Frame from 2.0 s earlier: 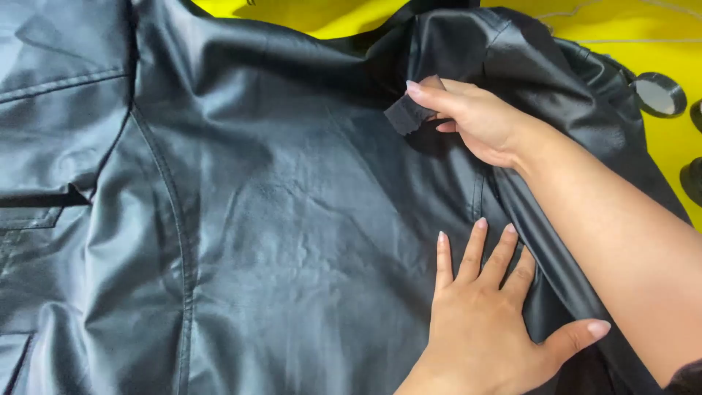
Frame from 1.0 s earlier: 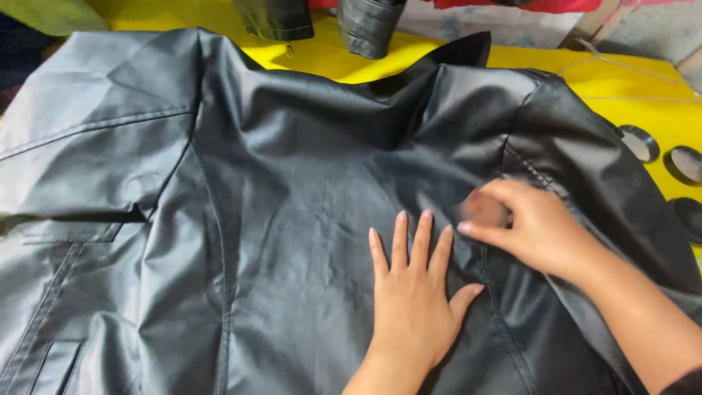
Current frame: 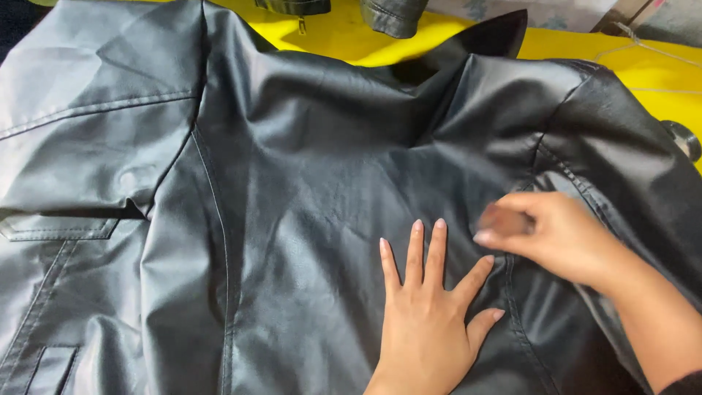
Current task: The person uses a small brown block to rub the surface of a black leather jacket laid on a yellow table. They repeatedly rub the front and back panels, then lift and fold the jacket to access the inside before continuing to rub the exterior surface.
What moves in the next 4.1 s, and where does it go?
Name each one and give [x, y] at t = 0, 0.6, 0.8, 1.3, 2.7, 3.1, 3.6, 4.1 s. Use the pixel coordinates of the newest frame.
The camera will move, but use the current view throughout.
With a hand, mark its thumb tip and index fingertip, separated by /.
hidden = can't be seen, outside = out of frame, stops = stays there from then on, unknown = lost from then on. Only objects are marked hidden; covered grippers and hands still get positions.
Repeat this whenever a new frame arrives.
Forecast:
small brown and black sponge block: [506, 222] [523, 187] [527, 204] [508, 208] [512, 271] [524, 264] [600, 208] [527, 256]
left hand: [502, 310]/[490, 258] [522, 277]/[502, 220] [524, 289]/[512, 232] [524, 293]/[514, 239] [512, 311]/[465, 203] [511, 314]/[465, 204] [501, 310]/[462, 198] [483, 341]/[444, 224]
right hand: [477, 241]/[480, 232] [503, 195]/[508, 184] [517, 223]/[510, 204] [488, 223]/[488, 208] [515, 293]/[492, 273] [513, 282]/[500, 265] [582, 225]/[588, 185] [511, 270]/[509, 254]

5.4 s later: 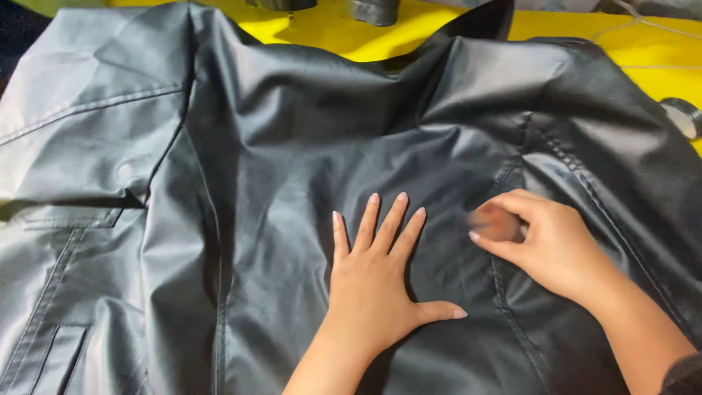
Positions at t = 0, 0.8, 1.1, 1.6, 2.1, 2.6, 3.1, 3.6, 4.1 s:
small brown and black sponge block: [495, 224] [491, 230] [502, 249] [502, 244] [479, 232] [574, 205] [479, 193] [464, 204] [482, 183]
left hand: [464, 313]/[419, 211] [462, 313]/[418, 209] [462, 314]/[418, 210] [461, 313]/[418, 210] [460, 312]/[416, 210] [453, 307]/[417, 210] outside/[519, 304] outside/[528, 319] [378, 237]/[337, 179]
right hand: [475, 239]/[475, 222] [473, 245]/[473, 230] [489, 267]/[484, 246] [481, 259]/[487, 252] [459, 253]/[459, 235] [550, 217]/[561, 198] [463, 201]/[467, 186] [448, 217]/[451, 205] [462, 193]/[476, 180]

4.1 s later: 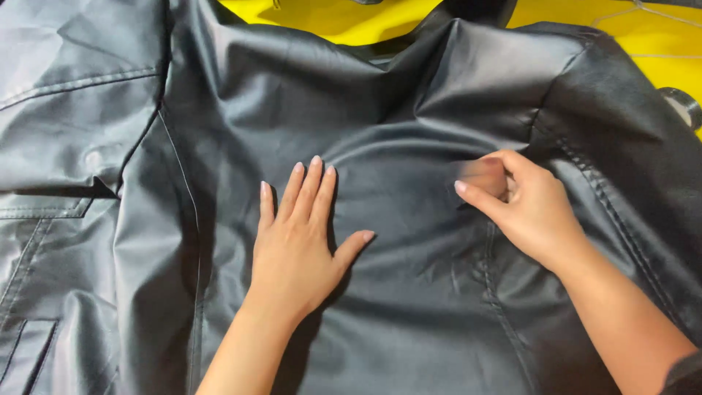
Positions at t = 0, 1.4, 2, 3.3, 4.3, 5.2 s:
small brown and black sponge block: [480, 179] [437, 140] [444, 165] [555, 135] [458, 187] [444, 183]
left hand: [370, 233]/[329, 172] [390, 247]/[318, 174] [298, 169]/[295, 125] [294, 154]/[301, 135] [275, 194]/[248, 139] [258, 206]/[238, 149]
right hand: [460, 188]/[474, 176] [417, 153]/[428, 133] [425, 178]/[419, 158] [544, 139]/[550, 119] [450, 199]/[472, 172] [423, 215]/[435, 162]

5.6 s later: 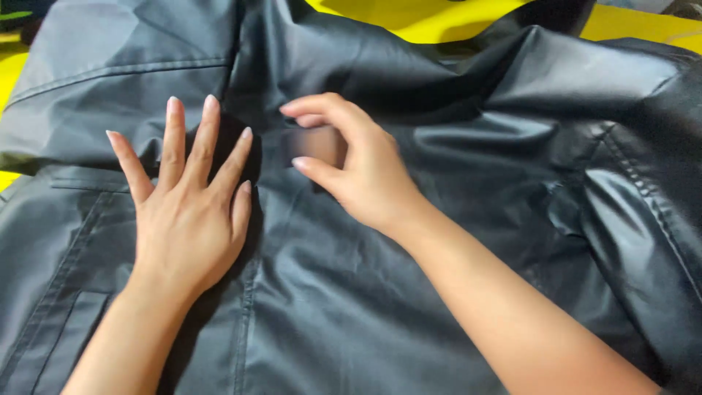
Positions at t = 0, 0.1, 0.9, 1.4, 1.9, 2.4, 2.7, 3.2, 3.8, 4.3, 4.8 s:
small brown and black sponge block: [314, 147] [276, 146] [532, 179] [292, 153] [550, 191] [308, 175] [546, 187] [628, 155] [538, 201] [616, 157] [570, 160]
left hand: [246, 184]/[251, 134] [242, 186]/[247, 139] [254, 184]/[251, 133] [263, 196]/[250, 134] [261, 192]/[250, 135] [235, 184]/[248, 136] [237, 184]/[248, 136] [500, 229]/[505, 173] [514, 265]/[501, 204] [576, 268]/[548, 196] [382, 209]/[383, 157]
right hand: [299, 165]/[287, 116] [275, 169]/[250, 123] [522, 197]/[513, 190] [297, 166]/[276, 137] [559, 201]/[537, 180] [325, 188]/[298, 158] [545, 199]/[530, 172] [618, 166]/[629, 124] [524, 206]/[517, 172] [609, 155]/[616, 117] [551, 167]/[570, 122]

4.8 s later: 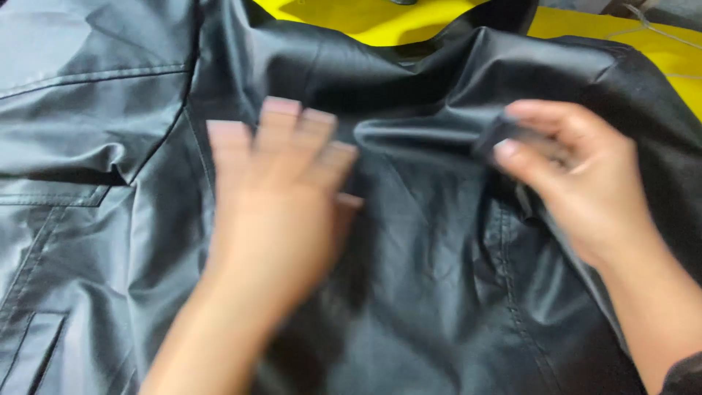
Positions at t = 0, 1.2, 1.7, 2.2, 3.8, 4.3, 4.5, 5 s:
small brown and black sponge block: [518, 147] [563, 179] [583, 227] [553, 264] hidden hidden hidden [650, 164]
left hand: [347, 205]/[344, 154] [405, 232]/[414, 181] [484, 244]/[485, 195] [448, 243]/[443, 186] [519, 248]/[510, 194] [529, 237]/[512, 182] [530, 233]/[507, 180] [412, 260]/[384, 187]
right hand: [501, 154]/[514, 112] [552, 180]/[567, 143] [571, 234]/[570, 190] [545, 271]/[529, 238] unknown

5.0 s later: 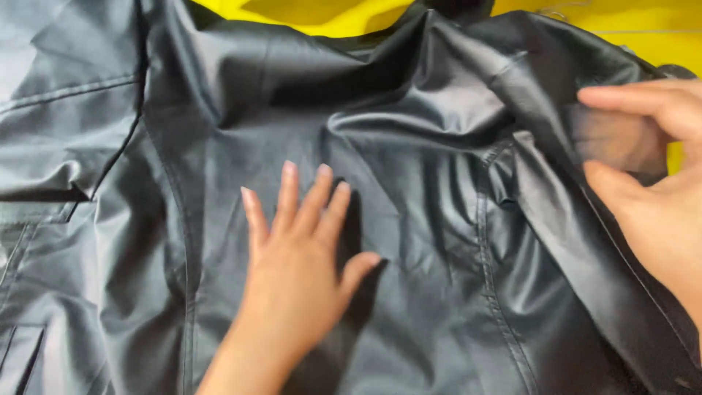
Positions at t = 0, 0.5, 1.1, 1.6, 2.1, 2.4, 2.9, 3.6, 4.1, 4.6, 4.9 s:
small brown and black sponge block: [614, 139] [494, 172] [441, 198] [461, 201] [468, 193] [448, 201] [428, 185] [476, 181] [526, 165] [496, 174] [484, 224]
left hand: [378, 255]/[345, 183] [384, 255]/[343, 194] [409, 270]/[336, 194] [407, 274]/[335, 197] [406, 272]/[335, 195] [407, 271]/[334, 196] [408, 271]/[332, 196] [409, 269]/[333, 198] [413, 261]/[332, 201] [419, 269]/[363, 191] [466, 274]/[428, 173]
right hand: [600, 167]/[593, 95] [482, 190]/[484, 147] [438, 220]/[424, 192] [451, 227]/[434, 209] [451, 218]/[447, 193] [435, 226]/[421, 205] [405, 208]/[402, 192] [461, 170]/[464, 153] [577, 145]/[511, 137] [491, 193]/[499, 149] [505, 233]/[468, 224]

